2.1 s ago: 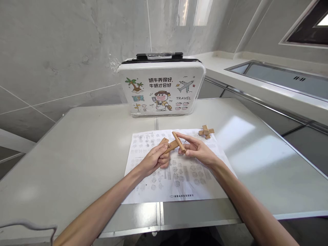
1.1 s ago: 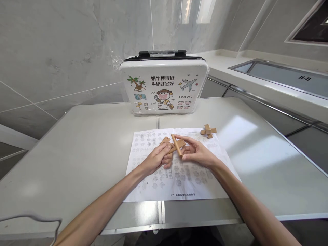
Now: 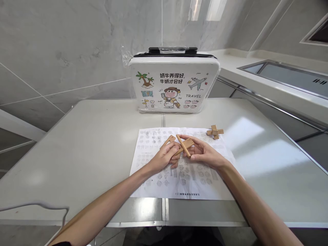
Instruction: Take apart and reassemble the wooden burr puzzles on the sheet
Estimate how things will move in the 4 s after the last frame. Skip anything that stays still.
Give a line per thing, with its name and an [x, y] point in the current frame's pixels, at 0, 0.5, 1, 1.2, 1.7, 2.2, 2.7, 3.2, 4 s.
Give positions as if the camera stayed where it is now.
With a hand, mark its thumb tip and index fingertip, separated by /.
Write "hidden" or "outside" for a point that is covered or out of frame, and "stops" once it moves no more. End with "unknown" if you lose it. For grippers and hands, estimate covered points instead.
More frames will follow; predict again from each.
dark wooden cross puzzle: [183, 146] [184, 146] [166, 130] [171, 133] [169, 131] [172, 131] [185, 148] [186, 157] [186, 159]
dark notched wooden slat: [170, 140] [169, 140] [171, 140] [175, 148] [178, 150] [186, 143] [199, 143] [194, 150] [194, 157]
left hand: [181, 146]/[178, 153] [181, 146]/[180, 151] [164, 132]/[166, 138] [170, 135]/[172, 141] [169, 134]/[170, 136] [169, 134]/[169, 139] [183, 149]/[180, 154] [186, 158]/[184, 161] [187, 160]/[184, 163]
right hand: [190, 159]/[180, 136] [191, 159]/[180, 136] [183, 150]/[180, 140] [180, 152]/[179, 140] [179, 153]/[179, 149] [188, 143]/[187, 143] [201, 132]/[198, 137] [195, 137]/[189, 138] [191, 142]/[186, 141]

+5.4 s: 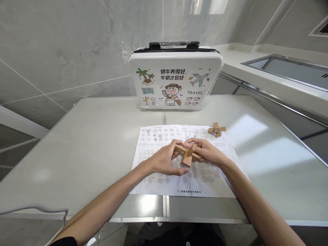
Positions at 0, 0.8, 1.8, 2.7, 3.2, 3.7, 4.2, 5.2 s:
dark wooden cross puzzle: [188, 154] [183, 153] [203, 126] stops
dark notched wooden slat: [188, 156] [181, 155] hidden hidden hidden hidden hidden hidden
left hand: [187, 172]/[185, 149] [184, 164]/[183, 143] [180, 146]/[176, 136] [181, 149]/[182, 145] stops
right hand: [186, 144]/[185, 148] [185, 145]/[182, 148] [203, 131]/[205, 126] [193, 135]/[192, 138] stops

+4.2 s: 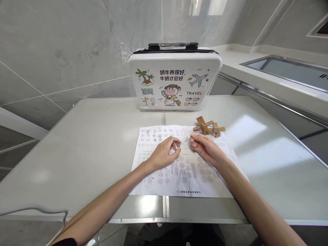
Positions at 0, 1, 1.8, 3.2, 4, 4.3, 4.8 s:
right hand: [192, 135]/[192, 139] [192, 135]/[192, 139] [192, 135]/[193, 139] [210, 126]/[214, 138] [216, 127]/[219, 130] [217, 127]/[218, 129] [221, 129]/[220, 129]

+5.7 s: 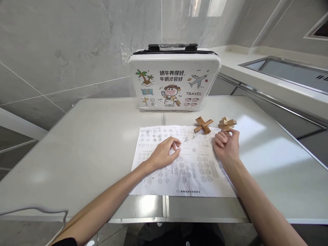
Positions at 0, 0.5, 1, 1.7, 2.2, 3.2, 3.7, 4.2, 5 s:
light wooden burr puzzle: [227, 125] [199, 128] [178, 140] [180, 146] [184, 148] [179, 143] [186, 137] [185, 138] [181, 141]
light notched wooden block: hidden hidden hidden hidden hidden hidden [186, 138] [185, 139] [175, 143]
left hand: [180, 150]/[181, 147] [183, 148]/[180, 141] [184, 149]/[180, 133] [188, 157]/[181, 140] [188, 160]/[189, 138] [185, 150]/[176, 134] [173, 139]/[165, 127] [171, 142]/[167, 127] [180, 153]/[176, 135]
right hand: [228, 127]/[228, 132] [203, 130]/[201, 141] [186, 143]/[185, 148] [186, 143]/[188, 151] [188, 139]/[196, 153] [186, 141]/[186, 150] [193, 134]/[195, 144] [192, 135]/[194, 144] [186, 139]/[186, 145]

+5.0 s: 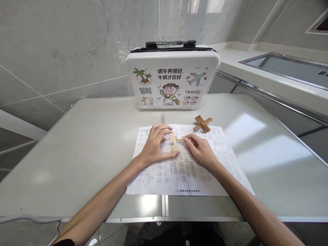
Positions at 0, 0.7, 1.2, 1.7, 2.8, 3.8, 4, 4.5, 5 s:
dark wooden cross puzzle: [203, 124] [203, 124] [203, 124] [203, 124] [203, 124] [203, 124] [202, 124] [185, 133] [177, 145]
light wooden burr puzzle: [179, 140] [180, 137] [175, 140] [165, 133] [154, 129] stops
light notched wooden block: [161, 137] [160, 137] [167, 144] [159, 137] [148, 133] stops
light notched wooden block: [173, 142] [165, 134] [171, 141] [162, 135] [151, 131] stops
left hand: [179, 152]/[174, 134] [171, 141]/[165, 130] [178, 151]/[175, 133] [170, 141]/[164, 128] [177, 152]/[178, 155] [176, 151]/[178, 154] [177, 151]/[178, 154] [177, 149]/[175, 148] [183, 162]/[179, 132]
right hand: [184, 139]/[185, 144] [183, 139]/[185, 140] [178, 146]/[180, 146] [181, 145]/[179, 146] [190, 135]/[191, 133] [197, 133]/[202, 122] [197, 134]/[201, 122] [193, 132]/[190, 136] [185, 142]/[182, 143]

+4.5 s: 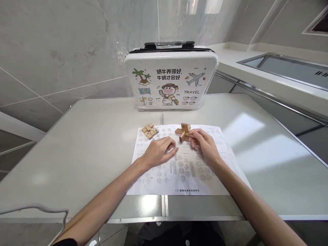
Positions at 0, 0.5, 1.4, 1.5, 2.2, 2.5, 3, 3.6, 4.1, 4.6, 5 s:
dark wooden cross puzzle: [184, 133] [176, 145] [175, 146] [176, 146] [174, 144] [174, 141] [173, 137] [174, 140] [174, 143] stops
dark notched wooden slat: hidden [175, 146] [174, 146] [174, 146] [184, 135] [184, 132] [182, 137] [182, 138] hidden hidden hidden
left hand: [177, 149]/[175, 149] [182, 162]/[178, 132] [182, 161]/[179, 134] [182, 161]/[179, 134] [180, 156]/[175, 129] [180, 151]/[177, 132] [178, 146]/[180, 133] [176, 146]/[182, 134] [177, 148]/[185, 134] [177, 149]/[185, 142] [177, 148]/[184, 143]
right hand: [192, 132]/[189, 136] [184, 142]/[182, 143] [183, 141]/[180, 142] [183, 141]/[180, 142] [192, 133]/[188, 134] [190, 132]/[190, 134] [185, 139]/[185, 139] [184, 138]/[183, 138] [182, 140]/[179, 137] [183, 139]/[180, 140] [184, 138]/[181, 139]

